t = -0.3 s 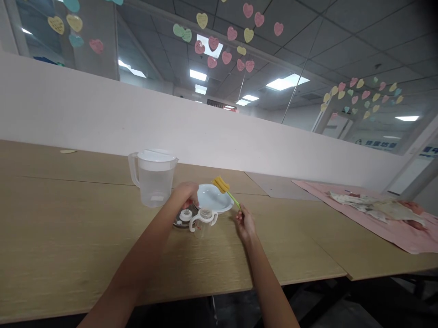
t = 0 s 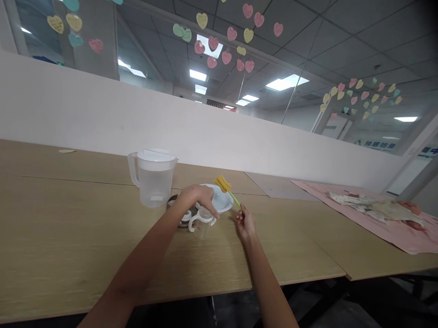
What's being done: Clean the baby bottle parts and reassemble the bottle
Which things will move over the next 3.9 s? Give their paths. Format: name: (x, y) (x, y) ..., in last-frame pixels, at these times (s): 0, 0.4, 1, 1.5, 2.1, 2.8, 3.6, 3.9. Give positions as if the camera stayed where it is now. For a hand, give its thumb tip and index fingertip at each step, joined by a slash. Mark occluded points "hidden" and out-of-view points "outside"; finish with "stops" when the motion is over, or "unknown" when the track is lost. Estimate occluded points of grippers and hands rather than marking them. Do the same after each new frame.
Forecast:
yellow sponge brush with green handle: (228, 190) (228, 191) (236, 192) (241, 187) (228, 192) (222, 198) (232, 194) (240, 193)
clear baby bottle with white handles: (203, 224) (205, 225) (225, 178) (212, 176) (204, 179) (203, 186) (199, 180) (212, 175)
left hand: (218, 221)/(208, 210) (209, 227)/(214, 214) (224, 180)/(223, 163) (215, 184)/(217, 169) (209, 183)/(219, 181) (210, 189)/(214, 193) (206, 184)/(214, 184) (220, 179)/(216, 159)
right hand: (240, 202)/(242, 210) (240, 202)/(242, 210) (242, 204)/(245, 210) (248, 203)/(248, 209) (242, 202)/(243, 208) (230, 206)/(230, 205) (252, 204)/(250, 209) (252, 204)/(250, 207)

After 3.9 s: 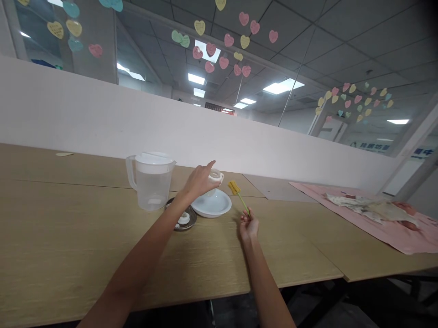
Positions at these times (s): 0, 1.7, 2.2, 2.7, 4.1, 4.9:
yellow sponge brush with green handle: (239, 195) (226, 216) stops
clear baby bottle with white handles: (211, 178) (215, 228) stops
clear nipple with straw: (171, 210) (171, 210) (172, 210) (174, 211) (211, 195) (217, 198)
thin wire straw brush: hidden hidden (260, 235) (259, 218) (228, 209) (227, 206)
right hand: (250, 207)/(248, 210) (245, 218)/(245, 216) (246, 218)/(244, 220) (250, 212)/(250, 210) (241, 204)/(239, 208) (243, 203)/(237, 210)

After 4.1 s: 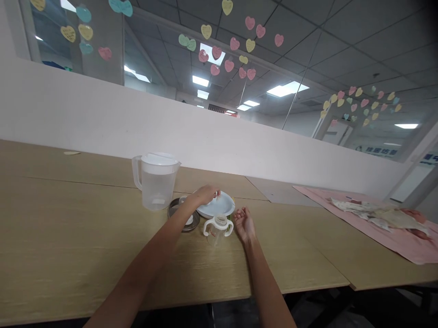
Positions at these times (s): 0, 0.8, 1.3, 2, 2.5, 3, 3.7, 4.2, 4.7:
clear nipple with straw: (216, 197) (220, 201) stops
thin wire straw brush: (231, 210) (230, 208) (230, 212) (231, 212) (231, 211) (232, 212) (231, 210) (237, 217) (235, 215)
right hand: (245, 206)/(242, 210) (246, 205)/(241, 212) (247, 205)/(240, 212) (248, 205)/(241, 213) (247, 205)/(241, 214) (248, 205)/(241, 213) (248, 204)/(239, 210) (258, 209)/(248, 218) (256, 208)/(248, 220)

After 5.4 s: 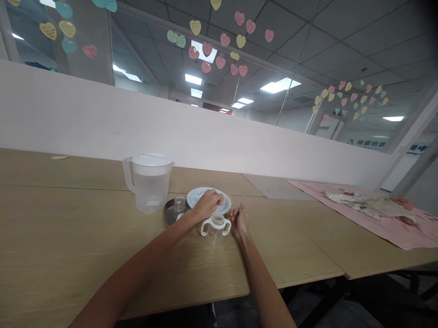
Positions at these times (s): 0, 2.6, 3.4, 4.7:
clear nipple with straw: (220, 202) (220, 195) (210, 186) (214, 180)
thin wire straw brush: (229, 211) (237, 210) (240, 211) (213, 205)
left hand: (215, 203)/(219, 207) (209, 199)/(217, 202) (207, 184)/(209, 183) (216, 182)/(217, 184)
right hand: (244, 202)/(236, 215) (244, 203)/(245, 210) (252, 206)/(250, 214) (230, 209)/(228, 214)

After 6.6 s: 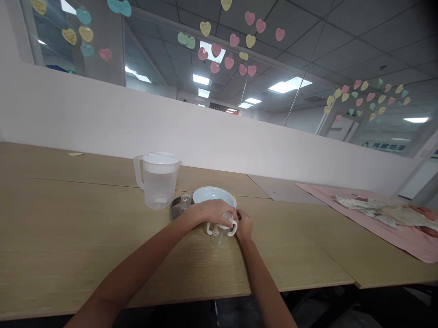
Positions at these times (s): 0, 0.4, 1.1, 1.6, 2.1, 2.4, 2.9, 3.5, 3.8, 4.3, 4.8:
white screw collar ring: (189, 216) (189, 216) (188, 215) (227, 197) (244, 212) (242, 210) (244, 211) (251, 208) (240, 210) (224, 213) (221, 214)
clear nipple with straw: (225, 214) (218, 213) (218, 213) (218, 213) hidden hidden hidden (222, 209) stops
right hand: (234, 209)/(232, 218) (236, 209)/(232, 216) (233, 212)/(231, 217) (237, 210)/(243, 202) (240, 214)/(247, 203) (242, 213)/(244, 204) (240, 214)/(243, 204) (243, 207)/(252, 204) (233, 211)/(241, 204) (219, 217)/(226, 209) (218, 217)/(224, 210)

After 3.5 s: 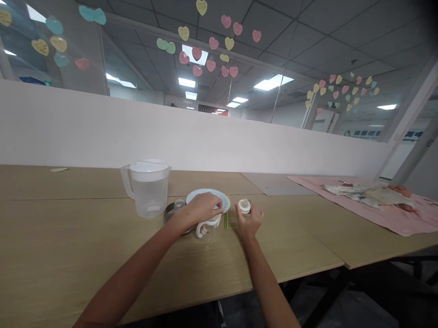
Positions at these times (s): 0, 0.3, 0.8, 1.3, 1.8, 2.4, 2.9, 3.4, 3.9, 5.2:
white screw collar ring: (244, 207) (233, 211) (217, 215) (214, 216) stops
left hand: (223, 212)/(220, 214) (214, 218)/(216, 216) (213, 217)/(217, 206) (207, 217)/(217, 204) (211, 222)/(217, 209) (211, 217)/(217, 213) (208, 219)/(211, 213) (214, 221)/(221, 202) (218, 221)/(220, 202) (217, 218)/(223, 203)
right hand: (236, 206)/(245, 202) (227, 212)/(234, 204) (213, 219)/(220, 211) (212, 220)/(217, 212) (209, 223)/(215, 210) (205, 224)/(218, 205) (206, 223)/(217, 209) stops

